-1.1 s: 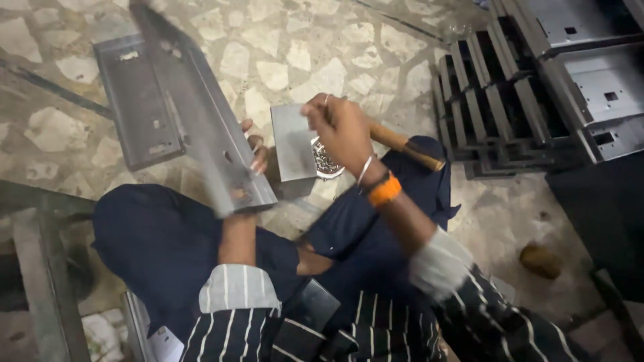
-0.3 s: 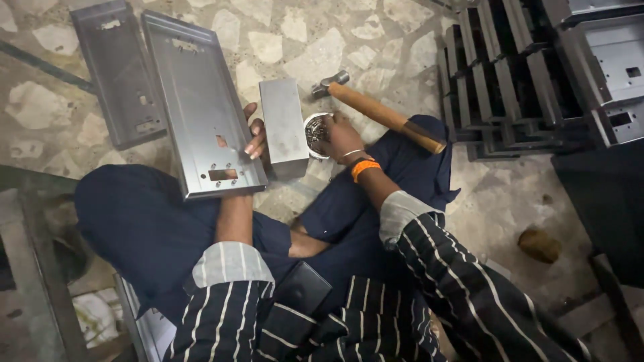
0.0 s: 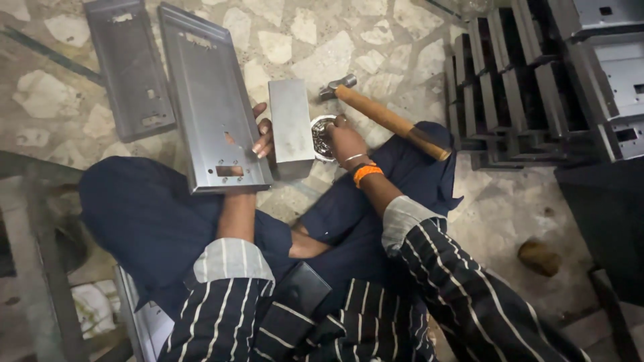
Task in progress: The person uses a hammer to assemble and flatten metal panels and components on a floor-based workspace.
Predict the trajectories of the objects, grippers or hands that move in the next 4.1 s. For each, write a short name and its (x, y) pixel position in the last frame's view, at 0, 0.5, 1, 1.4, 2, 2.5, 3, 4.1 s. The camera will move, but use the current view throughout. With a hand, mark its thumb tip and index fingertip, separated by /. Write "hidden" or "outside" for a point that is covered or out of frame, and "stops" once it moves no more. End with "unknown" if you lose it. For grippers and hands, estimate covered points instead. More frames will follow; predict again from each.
grey metal tray panel with cutouts: (213, 101) (213, 105) (211, 104) (211, 106) (199, 105) (209, 107) (214, 103) (233, 85)
small metal rivet: hidden hidden (314, 125) (280, 151) (278, 148) (277, 146) (277, 146) hidden
small metal rivet: hidden hidden hidden hidden (297, 129) (277, 115) (283, 114) (283, 114)
left hand: (226, 133)/(262, 105) (228, 139)/(261, 108) (222, 136)/(258, 107) (223, 138)/(258, 109) (211, 130)/(247, 107) (219, 124)/(253, 107) (219, 125)/(257, 103) (220, 108)/(240, 97)
right hand: (329, 139)/(329, 131) (328, 137)/(332, 134) (316, 128)/(320, 128) (283, 156)/(279, 138) (301, 132)/(302, 126) (292, 127)/(278, 115) (276, 176)/(305, 121) (334, 140)/(323, 135)

